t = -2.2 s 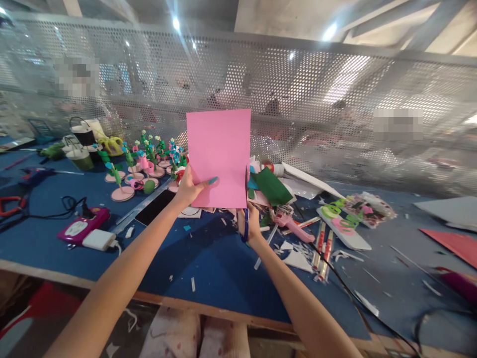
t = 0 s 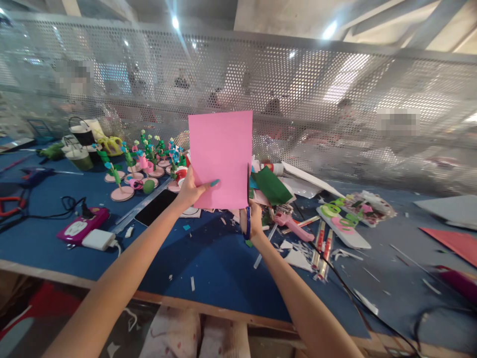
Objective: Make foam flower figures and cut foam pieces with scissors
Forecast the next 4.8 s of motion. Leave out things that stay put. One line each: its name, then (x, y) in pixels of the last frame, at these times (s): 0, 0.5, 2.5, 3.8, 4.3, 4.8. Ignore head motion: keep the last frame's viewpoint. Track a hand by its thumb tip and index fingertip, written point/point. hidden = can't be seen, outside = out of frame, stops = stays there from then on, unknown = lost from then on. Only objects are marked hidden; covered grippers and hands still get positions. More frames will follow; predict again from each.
pink foam sheet: (221, 160) (214, 159) (224, 174) (222, 169) (211, 166) (212, 171)
left hand: (218, 182)/(201, 157) (212, 178)/(195, 155) (220, 191)/(205, 166) (214, 188)/(199, 167) (201, 182)/(190, 162) (203, 185)/(193, 164)
right hand: (238, 203)/(234, 203) (233, 202)/(239, 215) (240, 204)/(240, 204) (236, 200)/(239, 211) (239, 206)/(240, 221) (239, 204)/(242, 217)

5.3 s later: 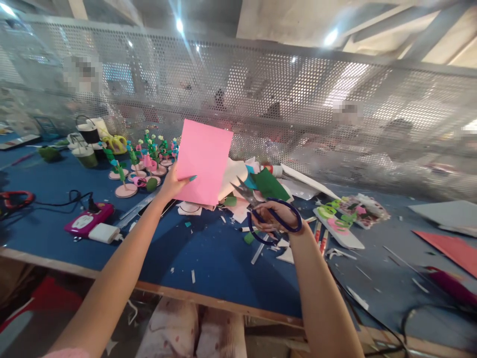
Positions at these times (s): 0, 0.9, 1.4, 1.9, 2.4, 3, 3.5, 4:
pink foam sheet: (203, 162) (208, 167) (221, 179) (224, 182) (225, 183) stops
blue-handled scissors: (257, 204) (252, 199) (249, 197) (251, 197) (252, 199) (253, 197) (254, 198) (253, 189)
left hand: (197, 178)/(187, 159) (200, 181)/(193, 164) (213, 188)/(208, 176) (221, 191)/(210, 171) (222, 194)/(213, 175) stops

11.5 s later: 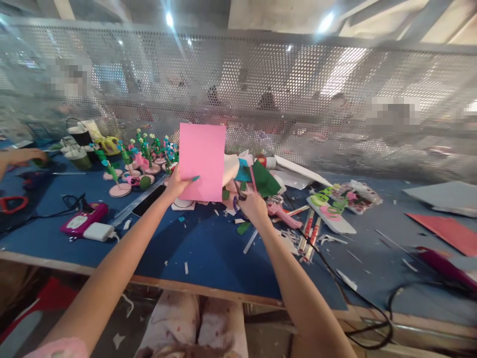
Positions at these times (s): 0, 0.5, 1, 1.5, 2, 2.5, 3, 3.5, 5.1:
pink foam sheet: (201, 162) (209, 167) (207, 171) (203, 173) (203, 173) (203, 173) (203, 173) (203, 173) (211, 172)
blue-handled scissors: (239, 197) (239, 207) stops
narrow pink foam strip: (253, 180) (252, 177) (253, 191) (231, 177) (223, 163) (233, 154) (240, 153) (236, 173) (238, 187)
left hand: (199, 178)/(189, 161) (205, 174)/(196, 154) (202, 159)/(201, 153) (223, 161)/(224, 159) (209, 152)/(208, 151) (213, 150)/(214, 152) (203, 143)/(210, 144) (208, 147)/(211, 146) (210, 184)/(201, 166)
right hand: (238, 197)/(241, 200) (247, 188)/(249, 191) (250, 185)/(252, 186) (221, 173)/(226, 174) (243, 176)/(243, 174) (234, 151)/(233, 163) (239, 151)/(240, 162) (232, 166)/(238, 173) (250, 186)/(253, 189)

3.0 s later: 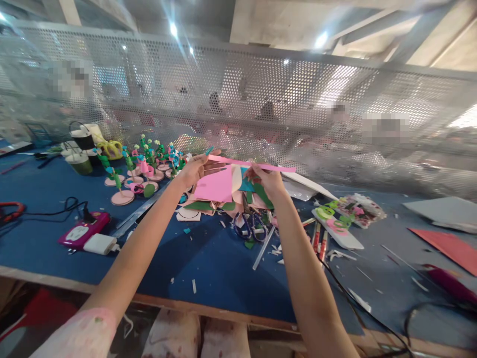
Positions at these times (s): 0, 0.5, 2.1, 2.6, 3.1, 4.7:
pink foam sheet: (215, 184) (215, 184) (217, 181) (221, 146) (211, 133) (233, 162)
blue-handled scissors: (247, 220) (247, 220) (247, 220) (246, 219) hidden (257, 206)
narrow pink foam strip: (250, 165) (246, 185) (249, 183) stops
left hand: (212, 153)/(219, 154) (218, 157)/(220, 156) (215, 193)/(206, 174) (212, 163)/(207, 141) (202, 155)/(198, 140) (225, 182)/(222, 161)
right hand: (250, 162)/(249, 173) (242, 178)/(247, 185) (256, 196)/(260, 200) (244, 222)/(249, 211) unknown

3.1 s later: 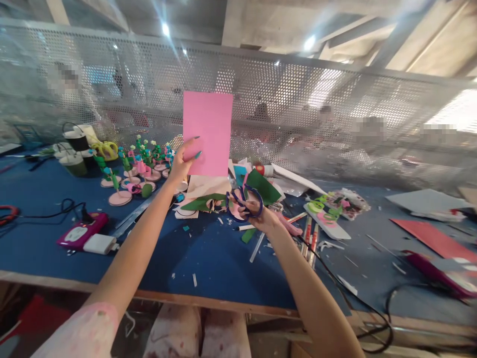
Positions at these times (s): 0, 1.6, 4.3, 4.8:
pink foam sheet: (207, 133) (229, 160) (215, 173) (214, 172)
blue-handled scissors: hidden (254, 202) hidden (245, 205)
left hand: (199, 155)/(195, 140) (222, 180)/(219, 159) (212, 193)/(205, 174) (212, 193)/(204, 174)

